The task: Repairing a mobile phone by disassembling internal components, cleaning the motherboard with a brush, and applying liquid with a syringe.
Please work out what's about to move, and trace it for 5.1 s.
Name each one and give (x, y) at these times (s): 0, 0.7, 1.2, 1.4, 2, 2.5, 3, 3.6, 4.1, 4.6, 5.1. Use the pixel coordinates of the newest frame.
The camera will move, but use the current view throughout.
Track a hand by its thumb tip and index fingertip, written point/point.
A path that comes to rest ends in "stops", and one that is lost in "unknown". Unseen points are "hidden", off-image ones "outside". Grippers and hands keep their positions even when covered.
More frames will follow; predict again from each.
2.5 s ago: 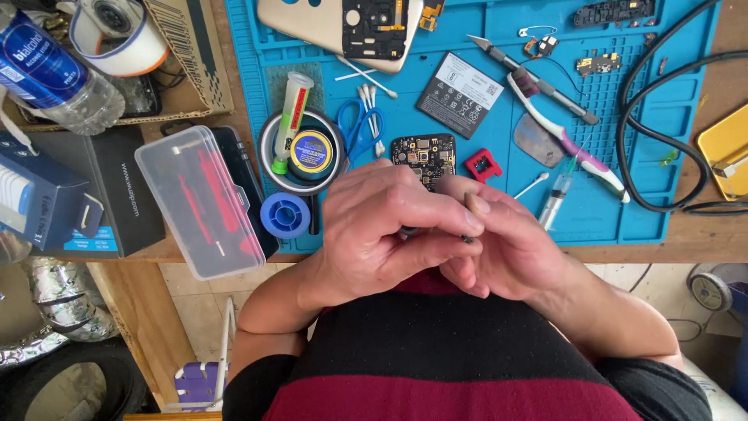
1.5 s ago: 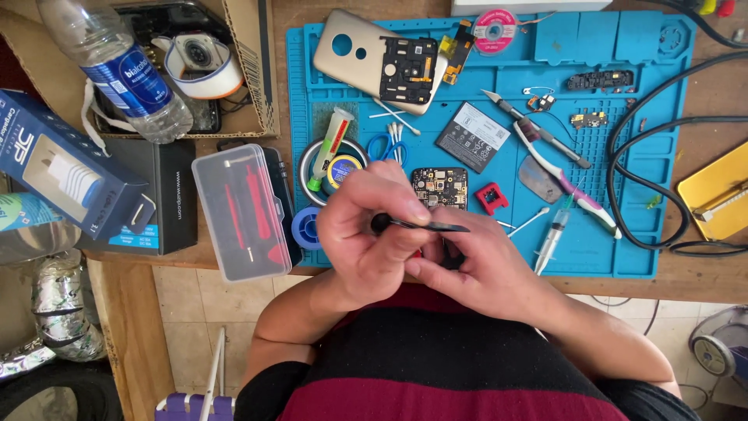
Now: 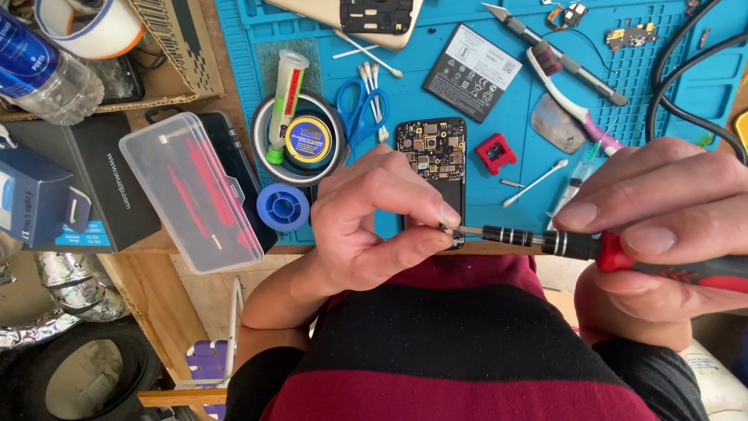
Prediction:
red and black precision screwdriver: (631, 254) (634, 242) (635, 238) (633, 236) (632, 232) (640, 227) (644, 222) (629, 218) (623, 227) (627, 230) (554, 217)
thin black plastic piece: (442, 228) (450, 222) (451, 219) (451, 219) (452, 219) (446, 216) (364, 213) (363, 218) (362, 223) (364, 217) (385, 218)
left hand: (449, 237)/(445, 215) (456, 232)/(452, 209) (453, 228)/(451, 207) (454, 228)/(452, 207) (457, 225)/(452, 207) (455, 227)/(448, 201) (432, 221)/(430, 185) (449, 227)/(439, 206) (450, 209)/(439, 208) (455, 236)/(432, 182) (477, 243)/(467, 212)
right hand: (610, 287)/(636, 245) (618, 264)/(655, 228) (613, 262)/(648, 218) (613, 264)/(643, 217) (613, 256)/(642, 208) (639, 247)/(667, 201) (639, 247)/(664, 195) (624, 242)/(646, 190) (605, 253)/(641, 198) (620, 255)/(643, 201) (551, 243)/(540, 194)

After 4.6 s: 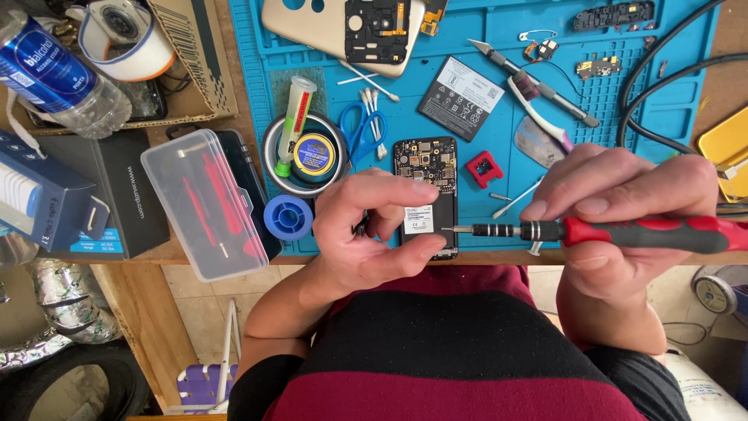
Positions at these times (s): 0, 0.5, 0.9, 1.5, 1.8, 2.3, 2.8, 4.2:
red and black precision screwdriver: (588, 233) (526, 221) (545, 214) (598, 194) (560, 196) (536, 199) (528, 196) (498, 210)
thin black plastic piece: (362, 223) (381, 224) (364, 210) hidden hidden hidden hidden hidden
left hand: (442, 240)/(422, 192) (461, 246)/(452, 218) (437, 230)/(424, 175) (422, 205)/(424, 197) (428, 191)/(441, 181) (423, 190)/(439, 177) stops
right hand: (582, 253)/(600, 208) (522, 243)/(515, 203) (606, 234)/(624, 196) (646, 223)/(645, 182) (602, 219)/(606, 184) (560, 222)/(562, 175) (552, 217)/(560, 180) (559, 258)/(524, 201)

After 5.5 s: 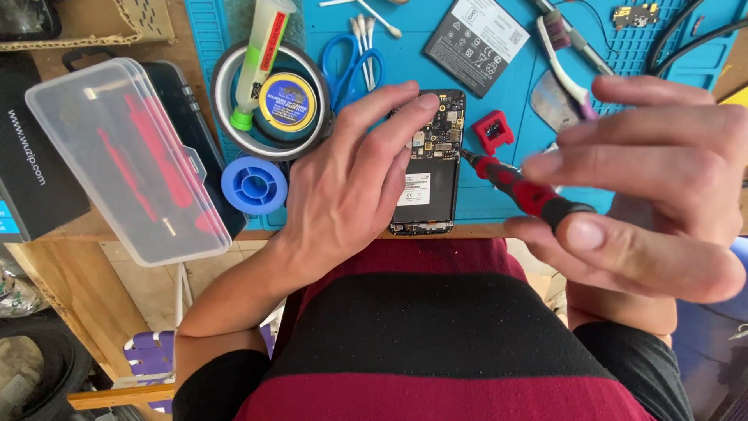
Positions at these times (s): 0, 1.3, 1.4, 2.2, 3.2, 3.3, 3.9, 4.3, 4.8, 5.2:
red and black precision screwdriver: (514, 186) (517, 178) (523, 177) (514, 179) (531, 187) (536, 184) (536, 185) (525, 181) (538, 181) (532, 183)
left hand: (402, 140)/(427, 104) (371, 140)/(429, 99) (368, 137)/(429, 98) (372, 140)/(429, 102) (383, 137)/(429, 102) (384, 138)/(429, 102) (389, 136)/(431, 102) (389, 136)/(433, 101) (386, 135)/(425, 92) (388, 135)/(420, 90)
right hand: (511, 247)/(572, 227) (537, 202)/(515, 151) (525, 210)/(527, 158) (533, 213)/(534, 166) (534, 228)/(529, 172) (529, 222)/(559, 171) (557, 233)/(559, 177) (531, 226)/(610, 232) (535, 216)/(544, 168) (535, 220)/(589, 212)

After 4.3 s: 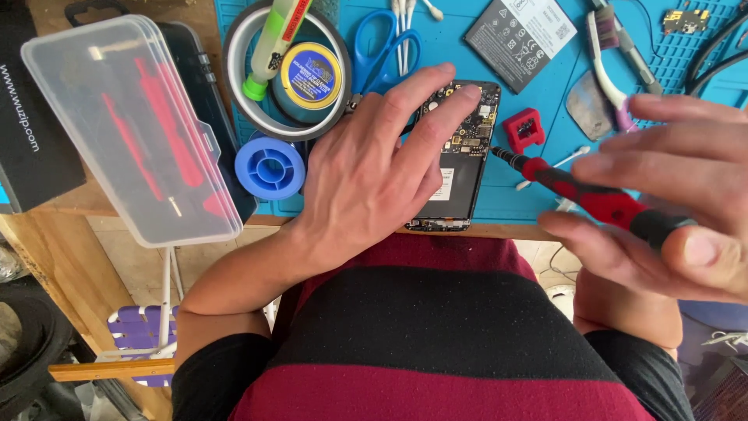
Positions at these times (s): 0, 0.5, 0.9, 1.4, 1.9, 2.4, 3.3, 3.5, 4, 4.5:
left hand: (416, 125)/(471, 91) (412, 124)/(465, 80) (413, 124)/(462, 78) (415, 119)/(464, 76) (411, 120)/(462, 75) (406, 118)/(462, 75) (413, 122)/(462, 79) (413, 118)/(465, 78) (409, 122)/(465, 77) (413, 125)/(460, 81)
right hand: (557, 232)/(678, 252) (560, 221)/(573, 172) (561, 225)/(635, 224) (588, 235)/(559, 175) (564, 228)/(685, 254) (584, 239)/(578, 170) (576, 230)/(610, 220) (613, 243)/(602, 176) (583, 225)/(600, 167) (566, 212)/(697, 230)

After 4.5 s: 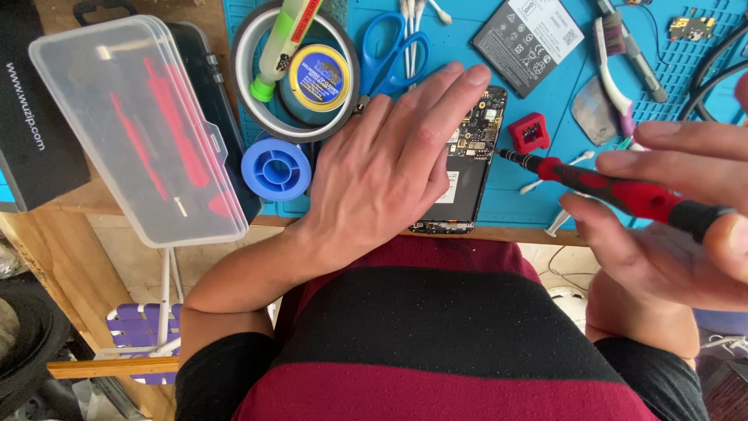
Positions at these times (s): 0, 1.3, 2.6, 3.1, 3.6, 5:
red and black precision screwdriver: (584, 181) (548, 110) (535, 117) (538, 116) (543, 118) (463, 168)
left hand: (422, 123)/(472, 79) (452, 192)/(458, 204) (454, 178)/(459, 194) (451, 178)/(459, 194) (451, 179)/(459, 194) (455, 198)/(448, 210)
right hand: (574, 212)/(711, 231) (563, 129)/(586, 63) (549, 138)/(568, 76) (550, 133)/(569, 79) (558, 142)/(577, 81) (473, 223)/(452, 133)

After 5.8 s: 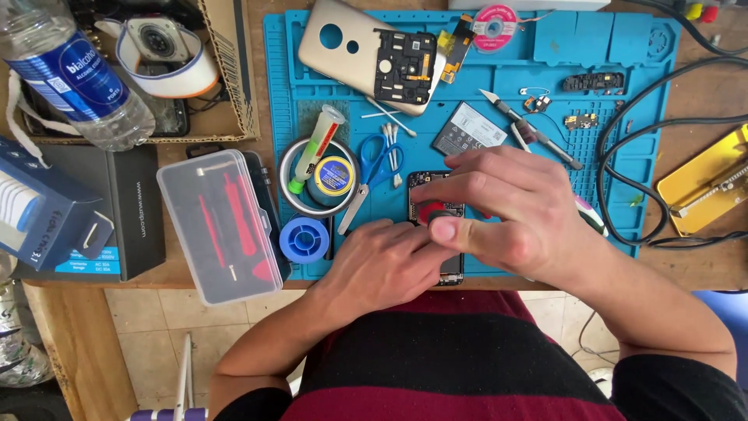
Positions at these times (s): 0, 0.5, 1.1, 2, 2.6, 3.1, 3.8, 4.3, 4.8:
red and black precision screwdriver: (430, 212) (427, 207) (441, 199) (542, 261) (509, 305) (503, 295) (482, 314) (616, 273) (638, 235)
left hand: (436, 248)/(445, 244) (434, 249)/(443, 250) (436, 251)/(448, 251) (466, 271)/(457, 249) (460, 186)/(456, 186) (456, 180)/(454, 175) (455, 179)/(452, 172) (445, 189)/(465, 179) (414, 218)/(431, 168)
right hand: (430, 228)/(421, 201) (436, 227)/(418, 216) (423, 207)/(445, 202) (552, 287)/(664, 246) (534, 333)/(588, 298) (524, 314)/(576, 284) (493, 336)/(551, 309) (664, 314)/(623, 253) (695, 245)/(652, 222)

